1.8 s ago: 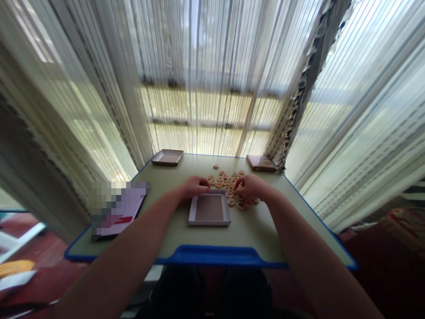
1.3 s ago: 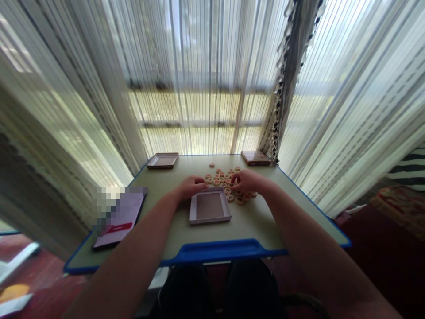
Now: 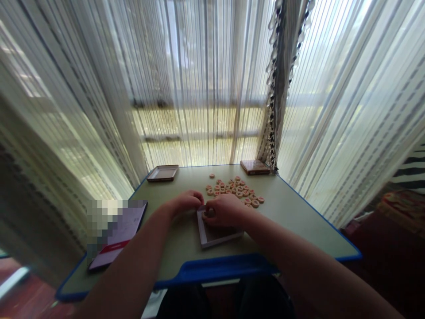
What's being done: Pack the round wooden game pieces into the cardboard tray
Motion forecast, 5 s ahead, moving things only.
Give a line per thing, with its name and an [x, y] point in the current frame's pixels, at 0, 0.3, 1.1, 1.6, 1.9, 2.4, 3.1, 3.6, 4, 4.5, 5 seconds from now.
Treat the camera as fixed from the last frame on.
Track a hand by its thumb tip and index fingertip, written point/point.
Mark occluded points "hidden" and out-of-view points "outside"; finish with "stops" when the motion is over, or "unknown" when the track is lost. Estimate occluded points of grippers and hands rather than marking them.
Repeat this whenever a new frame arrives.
round wooden game piece: [207, 214] [205, 215] [203, 213] [202, 213] [202, 213] [202, 213] [203, 211] [209, 210] [220, 210] [224, 210] [227, 208]
round wooden game piece: hidden hidden hidden [243, 212] [241, 214] [240, 212] [240, 210] [233, 207] [225, 220] stops
left hand: [198, 207]/[203, 207] [197, 207]/[203, 206] [203, 210]/[205, 208] [204, 210]/[204, 208] [204, 209]/[204, 208] [205, 210]/[205, 209] [205, 208]/[206, 205] [211, 211]/[208, 207] [220, 208]/[210, 205] [210, 206]/[211, 207] [210, 206]/[211, 207]
right hand: [207, 219]/[208, 211] [207, 217]/[205, 209] [214, 206]/[214, 202] [248, 216]/[244, 209] [244, 219]/[245, 213] [244, 213]/[244, 210] [244, 214]/[245, 210] [234, 211]/[235, 208] [226, 224]/[226, 216] [225, 211]/[224, 208] [228, 210]/[225, 207]

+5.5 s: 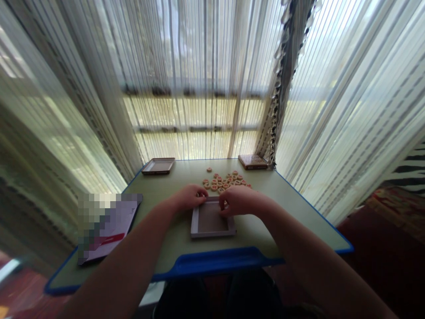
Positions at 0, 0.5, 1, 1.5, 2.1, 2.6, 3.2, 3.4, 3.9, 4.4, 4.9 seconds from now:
left hand: [206, 199]/[208, 200] [211, 197]/[214, 195] [222, 202]/[225, 201] [221, 202]/[226, 201] [214, 195]/[224, 192] [197, 184]/[205, 179] [202, 186]/[209, 185] [206, 191]/[212, 190] [207, 196]/[210, 193] [208, 195]/[209, 193] [207, 196]/[208, 196]
right hand: [224, 214]/[222, 210] [226, 208]/[224, 204] [226, 210]/[225, 206] [226, 210]/[224, 204] [225, 209]/[227, 206] [226, 210]/[223, 206] [227, 209]/[224, 205] [226, 204]/[226, 199] [244, 180]/[243, 177] [247, 172]/[242, 172] [251, 179]/[248, 176]

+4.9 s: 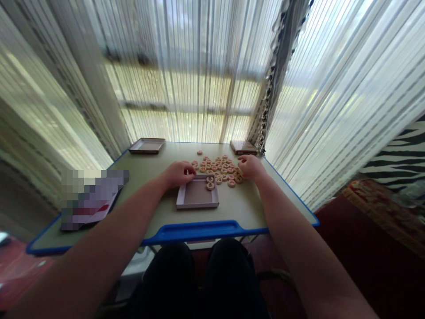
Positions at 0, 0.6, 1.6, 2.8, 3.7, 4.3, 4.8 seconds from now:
round wooden game piece: hidden hidden hidden [218, 171] [215, 171] [208, 176] [206, 177]
left hand: [193, 176]/[196, 176] [192, 174]/[194, 175] [193, 162]/[190, 168] [197, 171]/[198, 172] [198, 176]/[198, 172] [204, 174]/[206, 174] [205, 175]/[206, 175]
right hand: [238, 163]/[237, 160] [227, 166]/[225, 165] [221, 169]/[219, 168] [219, 172]/[220, 171] [215, 171]/[217, 168] [209, 177]/[211, 173] [208, 179]/[210, 174]

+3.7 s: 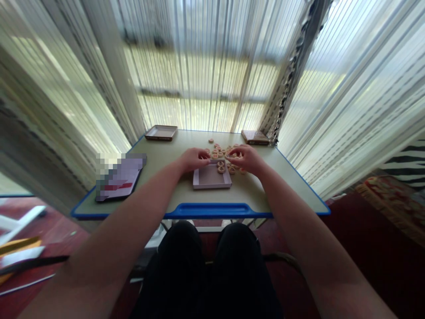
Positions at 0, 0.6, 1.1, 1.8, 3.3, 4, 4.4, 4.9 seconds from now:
round wooden game piece: [227, 159] [220, 163] [219, 164] [217, 164] hidden hidden hidden hidden
left hand: [211, 162]/[210, 159] [217, 161]/[219, 160] [218, 162]/[219, 162] [217, 163]/[219, 166] [216, 166]/[219, 169] [216, 149]/[220, 150] [209, 151]/[210, 150] [214, 158]/[215, 156]
right hand: [227, 158]/[229, 156] [221, 164]/[223, 160] [221, 165]/[222, 161] [224, 163]/[224, 156] [237, 159]/[230, 156] [229, 163]/[231, 163] [230, 162]/[232, 161] [234, 160]/[232, 159]

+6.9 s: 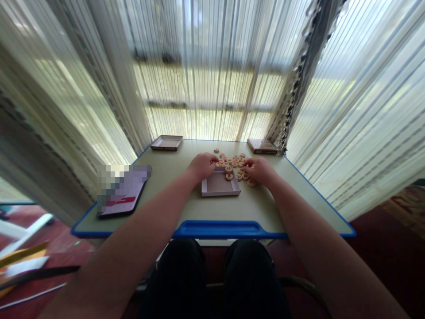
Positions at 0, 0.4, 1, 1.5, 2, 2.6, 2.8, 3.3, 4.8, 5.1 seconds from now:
round wooden game piece: hidden hidden hidden hidden hidden hidden hidden [242, 170] [233, 171] [230, 175]
left hand: [216, 162]/[220, 162] [214, 160]/[217, 160] [209, 160]/[214, 159] [211, 161]/[216, 161] [213, 163]/[217, 162] [213, 163]/[217, 162] [214, 163]/[217, 163] [215, 164]/[218, 164] [225, 172]/[224, 171] [229, 178]/[224, 178]
right hand: [244, 167]/[243, 167] [246, 167]/[245, 167] [239, 170]/[242, 170] [240, 172]/[240, 169] [243, 168]/[241, 167] [239, 170]/[239, 169] [240, 171]/[240, 169] [245, 166]/[243, 165] [234, 172]/[235, 168] [232, 176]/[233, 172]

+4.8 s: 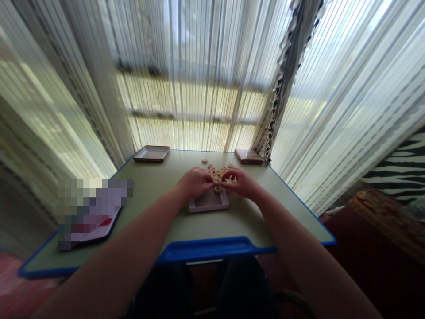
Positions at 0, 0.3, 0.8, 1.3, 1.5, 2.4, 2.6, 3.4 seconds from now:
right hand: [222, 184]/[223, 180] [220, 188]/[221, 184] [219, 187]/[220, 184] [219, 189]/[218, 185] [218, 190]/[219, 184] [229, 181]/[228, 179] [230, 186]/[228, 182] [227, 190]/[223, 184]

